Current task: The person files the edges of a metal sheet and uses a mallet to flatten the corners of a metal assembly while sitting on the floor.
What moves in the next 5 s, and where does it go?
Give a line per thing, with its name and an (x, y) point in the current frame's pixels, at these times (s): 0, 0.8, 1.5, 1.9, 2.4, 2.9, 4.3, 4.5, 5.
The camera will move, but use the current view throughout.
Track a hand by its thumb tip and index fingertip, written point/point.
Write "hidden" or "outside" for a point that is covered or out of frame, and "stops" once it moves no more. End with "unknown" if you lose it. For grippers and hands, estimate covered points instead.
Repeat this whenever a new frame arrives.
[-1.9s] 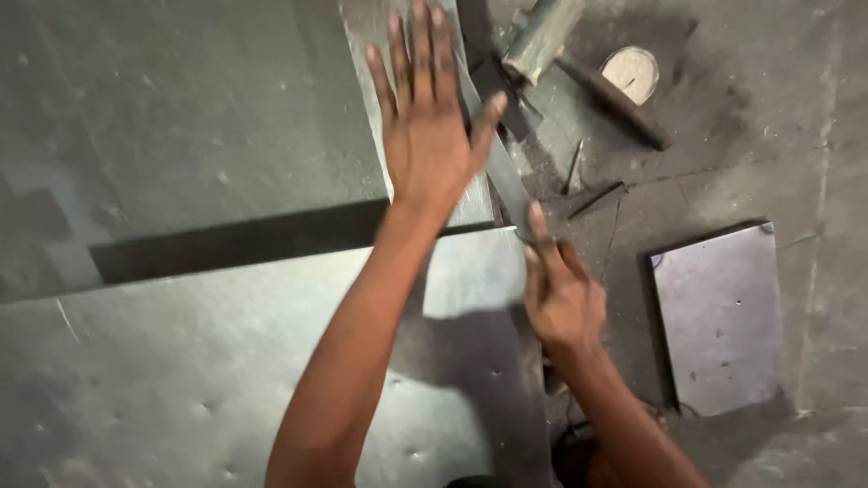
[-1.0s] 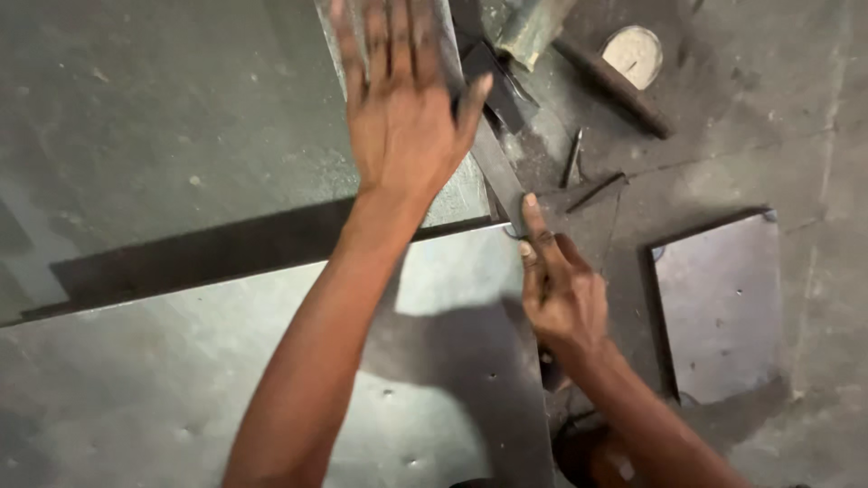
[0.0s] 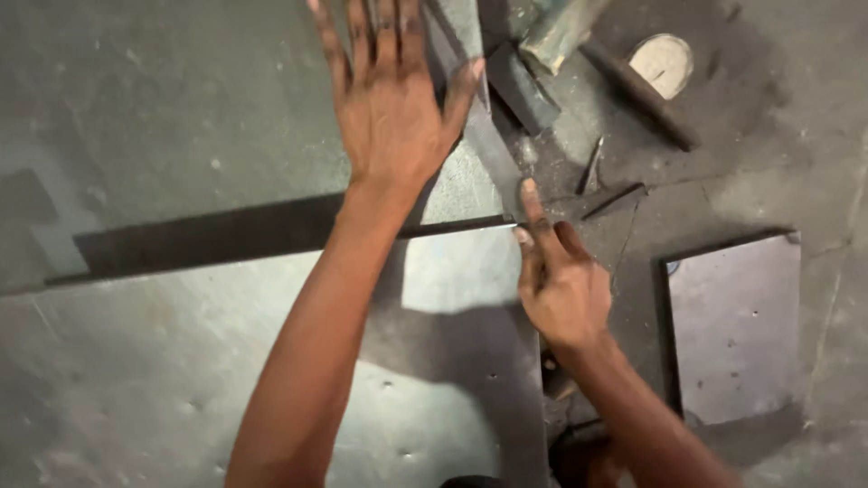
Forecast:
flat metal hand file: (506, 174) (556, 330) (514, 182) (523, 204) (517, 200) (502, 184) (635, 403) (582, 297) (592, 291)
left hand: (470, 84)/(402, 16) (550, 270)/(477, 174) (482, 91)/(416, 32) (502, 133)/(429, 52) (499, 130)/(422, 45) (476, 108)/(394, 23) (435, 232)/(390, 220) (436, 241)/(386, 210) (436, 246)/(392, 214)
right hand: (542, 261)/(540, 209) (591, 389)/(581, 329) (549, 265)/(555, 222) (559, 292)/(556, 234) (553, 284)/(552, 234) (543, 268)/(544, 218) (640, 486)/(642, 422) (585, 368)/(595, 303) (591, 375)/(599, 297)

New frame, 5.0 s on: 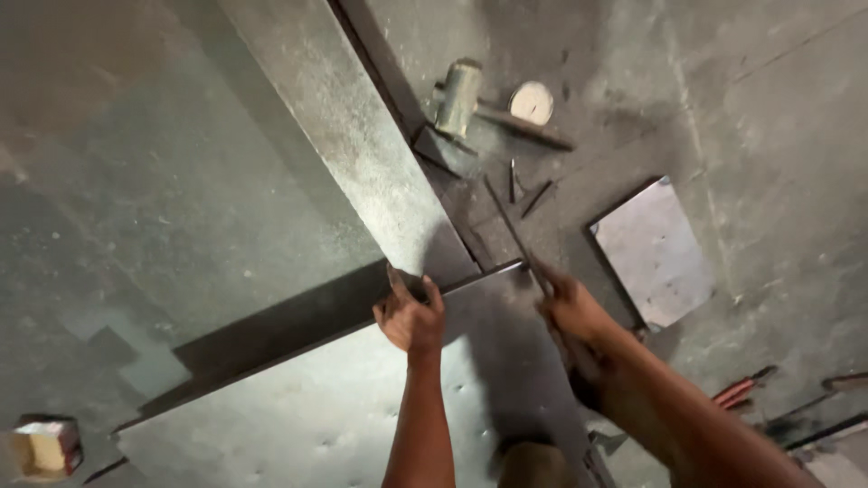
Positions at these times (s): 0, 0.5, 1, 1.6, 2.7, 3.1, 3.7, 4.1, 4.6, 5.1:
flat metal hand file: (534, 268) (544, 293) (532, 284) (565, 309) (523, 249) (528, 255) (545, 202) (610, 269) (609, 268) (597, 281)
left hand: (423, 276)/(385, 265) (420, 277)/(385, 270) (417, 275)/(385, 267) (419, 273)/(388, 267) (418, 272)/(390, 266) (419, 271)/(392, 266) (421, 264)/(395, 262) (334, 303)/(316, 311) (328, 310)/(321, 316) (328, 314)/(319, 316)
right hand: (551, 322)/(542, 270) (562, 351)/(549, 295) (550, 378)/(546, 314) (592, 364)/(571, 315) (525, 291)/(527, 239) (531, 308)/(536, 262) (559, 248)/(550, 194) (629, 293)/(567, 261) (634, 288)/(571, 253) (609, 306)/(551, 260)

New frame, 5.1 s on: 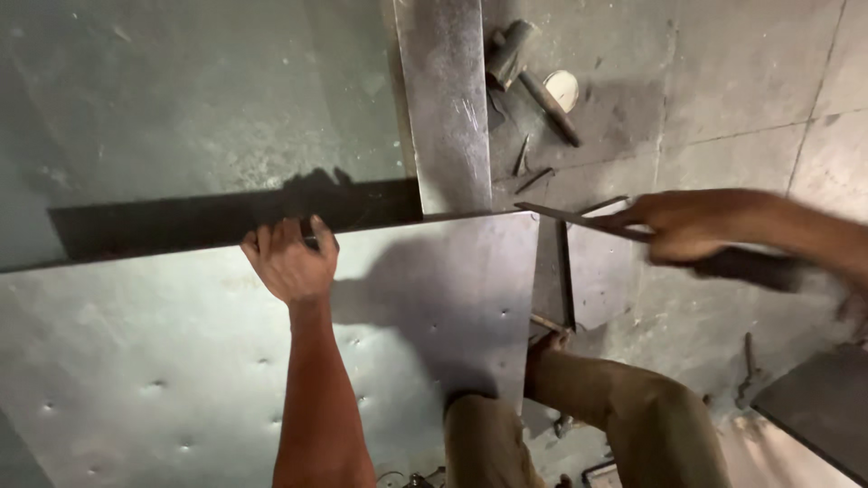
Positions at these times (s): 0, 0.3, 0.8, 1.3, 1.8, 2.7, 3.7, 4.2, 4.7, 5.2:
flat metal hand file: (631, 235) (583, 229) (547, 274) (537, 268) (566, 307) (500, 256) (563, 256) (594, 253) (460, 478) (461, 415)
left hand: (311, 219)/(295, 220) (313, 216)/(296, 218) (311, 222)/(296, 223) (308, 225)/(295, 227) (291, 226)/(277, 248) (343, 217)/(325, 231) (385, 198)/(367, 205) (383, 198)/(364, 206) (433, 253)/(430, 220) (519, 400)/(540, 383)
right hand: (644, 254)/(583, 213) (611, 258)/(560, 214) (567, 327)/(551, 259) (541, 343)/(547, 267) (571, 344)/(569, 294) (472, 306)/(508, 264) (553, 274)/(572, 249) (587, 267)/(600, 246) (432, 485)/(449, 485) (415, 427)/(439, 425)

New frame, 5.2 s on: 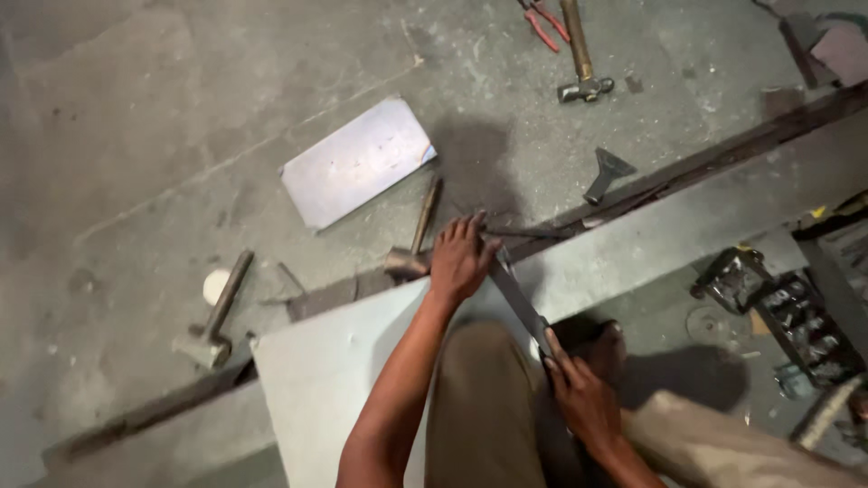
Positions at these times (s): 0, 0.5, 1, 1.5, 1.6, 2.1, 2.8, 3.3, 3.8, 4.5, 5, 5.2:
flat metal hand file: (525, 309) (543, 335) (531, 299) (502, 290) (530, 339) (519, 310) (538, 333) (541, 351) (538, 347) (513, 292) (535, 327) (497, 231)
left hand: (495, 238)/(475, 209) (516, 278)/(479, 228) (483, 239)/(471, 204) (488, 219)/(462, 180) (513, 282)/(496, 232) (499, 255)/(468, 221) (503, 279)/(465, 234) (522, 303)/(480, 245) (520, 291)/(480, 252) (486, 242)/(456, 213) (509, 274)/(471, 239) (456, 162)/(416, 136)
right hand: (548, 363)/(546, 329) (568, 392)/(559, 357) (561, 347)/(549, 316) (530, 350)/(526, 316) (547, 377)/(542, 347) (551, 374)/(544, 345) (572, 394)/(563, 359) (570, 401)/(564, 362) (562, 397)/(558, 359) (536, 340)/(531, 305) (556, 378)/(550, 339) (510, 265)/(518, 230)

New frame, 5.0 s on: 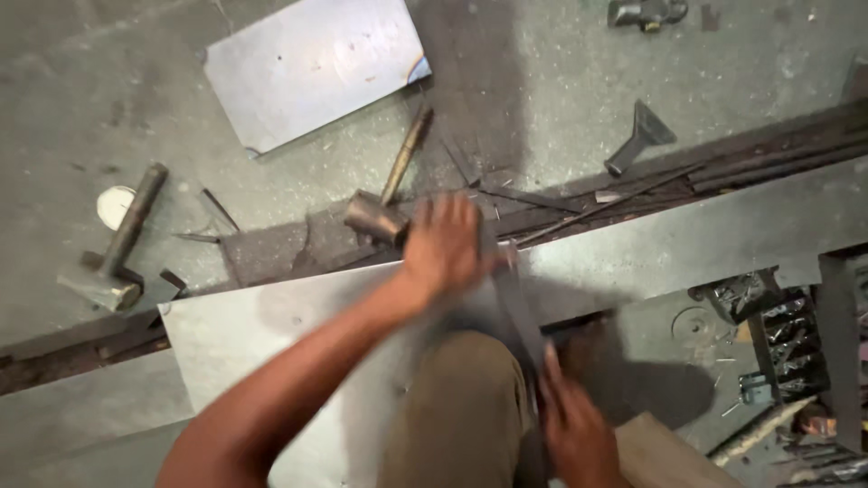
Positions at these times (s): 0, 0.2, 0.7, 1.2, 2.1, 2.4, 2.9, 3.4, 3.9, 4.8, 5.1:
flat metal hand file: (525, 320) (502, 197) (527, 255) (521, 232) (513, 222) (531, 337) (538, 336) (635, 223) (551, 247) (538, 249) (596, 296)
left hand: (504, 250)/(463, 195) (462, 88)/(410, 36) (375, 220)/(358, 222) (378, 218)/(365, 231) (374, 225)/(363, 234) (376, 229)/(363, 235) (378, 226)/(364, 243) (429, 199)/(416, 187) (519, 202)/(497, 218) (536, 194)/(508, 211) (536, 205)/(507, 214)
right hand: (538, 383)/(541, 338) (509, 243)/(529, 200) (521, 298)/(529, 246) (517, 269)/(520, 235) (488, 267)/(524, 212) (509, 396)/(521, 334) (528, 367)/(542, 300) (641, 268)/(602, 202) (565, 274)/(526, 245) (534, 266)/(534, 247) (614, 345)/(559, 281)

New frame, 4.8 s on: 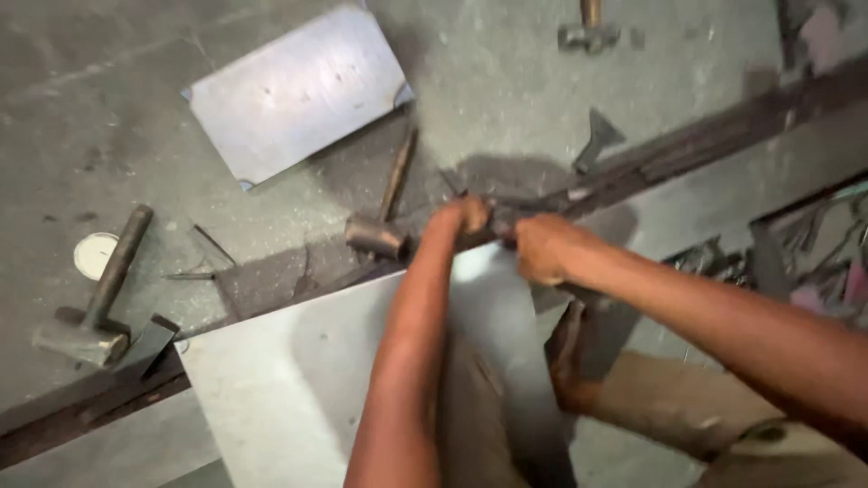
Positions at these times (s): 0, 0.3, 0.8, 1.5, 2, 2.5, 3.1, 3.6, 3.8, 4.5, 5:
flat metal hand file: (522, 244) (581, 276) (530, 300) (529, 199) (522, 236) (501, 226) (549, 233) (507, 254) (510, 265) (510, 214) (501, 208)
left hand: (512, 197)/(487, 216) (515, 206)/(487, 218) (474, 233)/(462, 239) (412, 186)/(393, 159) (342, 242)/(326, 241) (342, 237)/(328, 241) (336, 239)/(324, 245) (337, 237)/(321, 244) (338, 236)/(325, 246) stops
right hand: (526, 257)/(521, 241) (609, 310)/(552, 265) (563, 366)/(542, 301) (548, 225)/(510, 182) (535, 256)/(538, 256) (513, 277)/(500, 220) (553, 269)/(550, 216) (485, 304)/(520, 254) (483, 317)/(520, 265) (518, 259)/(521, 223) (517, 255)/(519, 218)

